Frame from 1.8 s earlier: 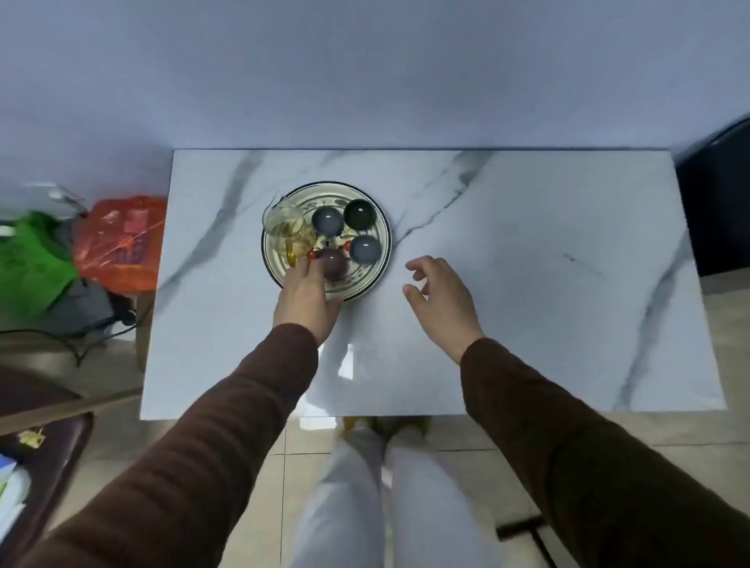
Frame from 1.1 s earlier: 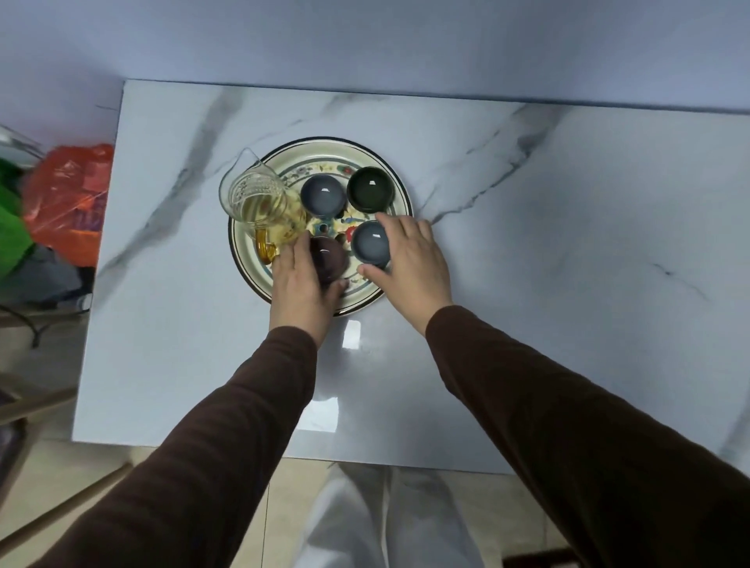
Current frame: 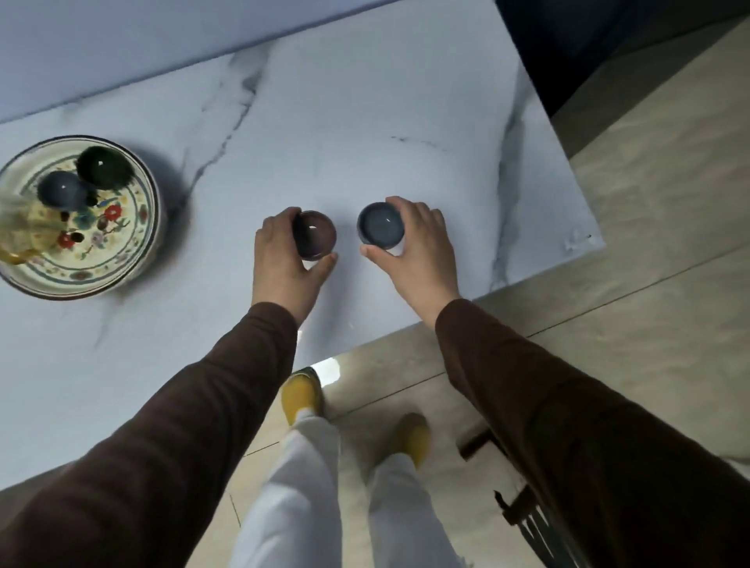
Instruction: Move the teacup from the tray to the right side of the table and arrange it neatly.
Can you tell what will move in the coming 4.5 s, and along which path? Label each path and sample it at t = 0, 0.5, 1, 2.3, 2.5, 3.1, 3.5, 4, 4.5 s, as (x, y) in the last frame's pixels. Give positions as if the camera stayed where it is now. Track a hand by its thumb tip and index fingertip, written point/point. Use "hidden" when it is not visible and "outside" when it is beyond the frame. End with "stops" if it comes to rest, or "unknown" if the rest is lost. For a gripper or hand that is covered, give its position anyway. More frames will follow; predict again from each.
reddish-brown teacup: (313, 234) (374, 193) (397, 163) (404, 136) stops
blue-gray teacup: (381, 225) (446, 171) (471, 129) (443, 112) stops
left hand: (332, 254)/(300, 215) (391, 211)/(366, 175) (414, 178)/(387, 145) (416, 151)/(391, 116) (420, 149)/(387, 111) (334, 204)/(308, 172) (235, 261)/(206, 225) (126, 262)/(91, 227) (102, 237)/(65, 198)
right hand: (365, 244)/(389, 204) (428, 188)/(453, 153) (457, 147)/(471, 112) (438, 129)/(443, 90) (441, 133)/(447, 85) (388, 163)/(381, 136) (290, 217)/(283, 189) (161, 221)/(161, 192) (113, 201)/(115, 156)

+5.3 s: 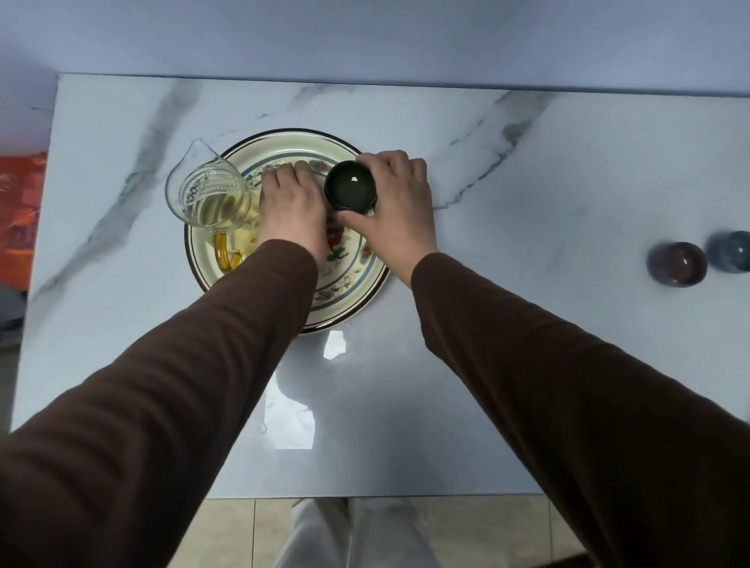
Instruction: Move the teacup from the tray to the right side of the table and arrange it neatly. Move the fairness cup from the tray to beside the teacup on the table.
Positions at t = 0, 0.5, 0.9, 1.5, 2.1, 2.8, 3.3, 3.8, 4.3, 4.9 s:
gray teacup: (339, 207) (369, 215) (528, 287) (716, 357) (712, 342) (693, 326) stops
dark green teacup: (350, 187) (430, 217) (621, 314) outside outside outside (746, 313) stops
left hand: (308, 207)/(296, 170) (392, 248)/(362, 193) (543, 327)/(538, 261) (730, 393)/(715, 335) (712, 371)/(714, 325) (702, 357)/(691, 309) (708, 363)/(704, 301) (677, 385)/(666, 331) (485, 419)/(467, 361) (235, 373)/(228, 328)
right hand: (338, 214)/(359, 163) (401, 245)/(442, 202) (584, 337)/(642, 297) outside outside (744, 335)/outside (740, 337)/outside outside (579, 398)/(576, 358) (298, 326)/(305, 297)

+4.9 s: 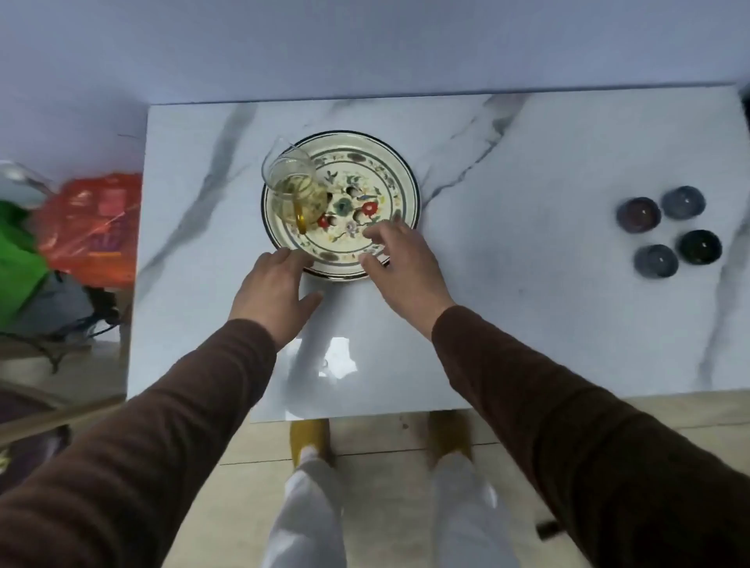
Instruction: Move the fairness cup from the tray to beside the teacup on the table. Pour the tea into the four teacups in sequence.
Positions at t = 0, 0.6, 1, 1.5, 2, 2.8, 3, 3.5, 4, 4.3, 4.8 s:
glass fairness cup with yellow handle: (295, 187) (303, 186) (318, 191) (471, 252) (633, 311) (736, 266) (741, 248) (708, 197) (691, 175) (694, 172) (700, 179)
left hand: (317, 295)/(309, 266) (267, 244)/(260, 220) (281, 246)/(275, 222) (417, 283)/(415, 252) (594, 337)/(592, 302) (706, 286)/(693, 257) (708, 266)/(694, 237) (668, 237)/(649, 205) (648, 234)/(635, 193) (643, 236)/(634, 197) (642, 232)/(632, 200)
right hand: (363, 255)/(364, 238) (291, 211)/(293, 219) (323, 215)/(310, 225) (507, 287)/(489, 306) (723, 362)/(696, 383) outside outside outside outside outside outside

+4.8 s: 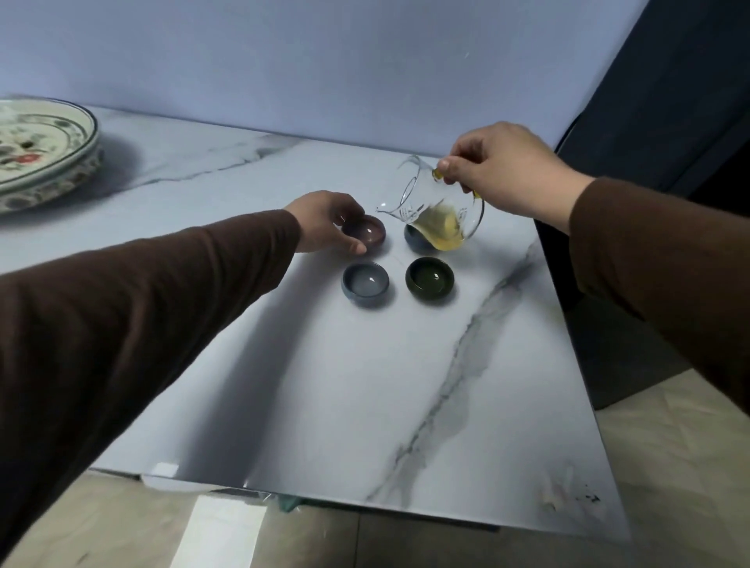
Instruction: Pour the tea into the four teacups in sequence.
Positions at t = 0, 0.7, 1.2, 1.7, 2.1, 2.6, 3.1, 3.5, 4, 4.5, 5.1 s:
glass fairness cup with yellow handle: (434, 205) (426, 199) (418, 194) (417, 189) (416, 186) (417, 187) (424, 192) (432, 205) (439, 242) (423, 243) (424, 229)
left hand: (362, 251)/(361, 218) (363, 250)/(360, 217) (365, 249)/(361, 217) (364, 250)/(361, 217) (364, 250)/(361, 217) (365, 251)/(361, 217) (364, 250)/(363, 218) (357, 244)/(350, 206) (372, 308)/(364, 262) stops
right hand: (438, 158)/(448, 179) (411, 154)/(425, 170) (396, 155)/(417, 165) (392, 149)/(412, 156) (390, 145)/(411, 153) (388, 145)/(410, 153) (410, 143)/(427, 161) (447, 150)/(450, 177) (435, 194)/(446, 210) (402, 202)/(425, 210) (400, 191)/(424, 195)

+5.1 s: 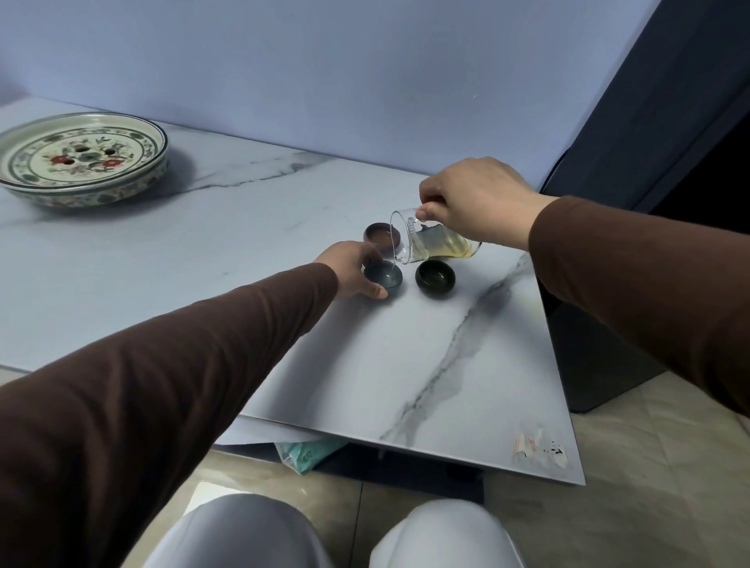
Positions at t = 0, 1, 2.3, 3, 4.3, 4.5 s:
glass fairness cup with yellow handle: (434, 234) (431, 230) (491, 216) (479, 204) (472, 197) (473, 197)
left hand: (384, 295)/(380, 263) (385, 295)/(379, 261) (432, 251)/(431, 222) (435, 254)/(432, 234) stops
right hand: (417, 204)/(435, 209) (409, 199)/(424, 202) (494, 183)/(497, 195) (472, 180)/(488, 184) (464, 173)/(479, 175) (468, 173)/(484, 176)

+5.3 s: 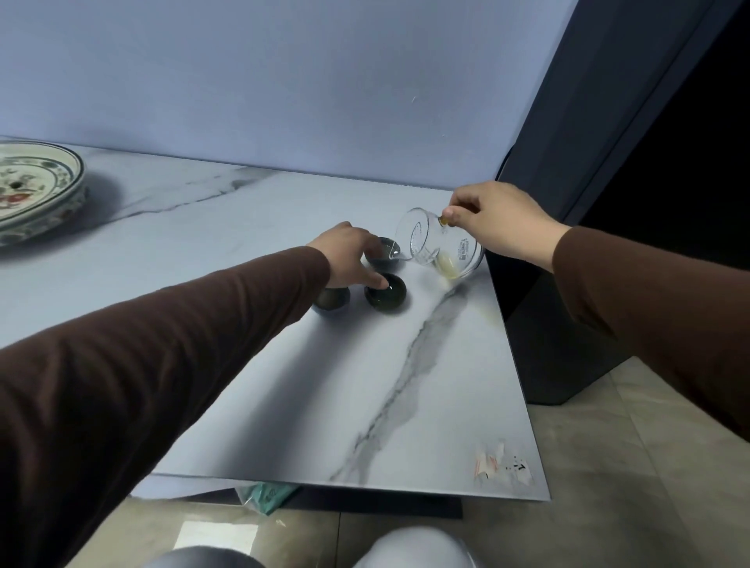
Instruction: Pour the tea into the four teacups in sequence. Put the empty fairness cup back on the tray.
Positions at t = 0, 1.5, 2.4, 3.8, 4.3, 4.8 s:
glass fairness cup with yellow handle: (441, 244) (404, 254) (399, 249) (442, 268) (375, 221) (293, 188)
left hand: (386, 282)/(381, 257) (387, 304)/(377, 279) (387, 304)/(376, 279) (385, 303)/(384, 266) (325, 260)/(318, 240) (237, 224)/(238, 213)
right hand: (444, 205)/(446, 221) (396, 236)/(412, 233) (403, 239)/(404, 248) (447, 230)/(448, 246) (416, 185)/(406, 213) (328, 161)/(325, 185)

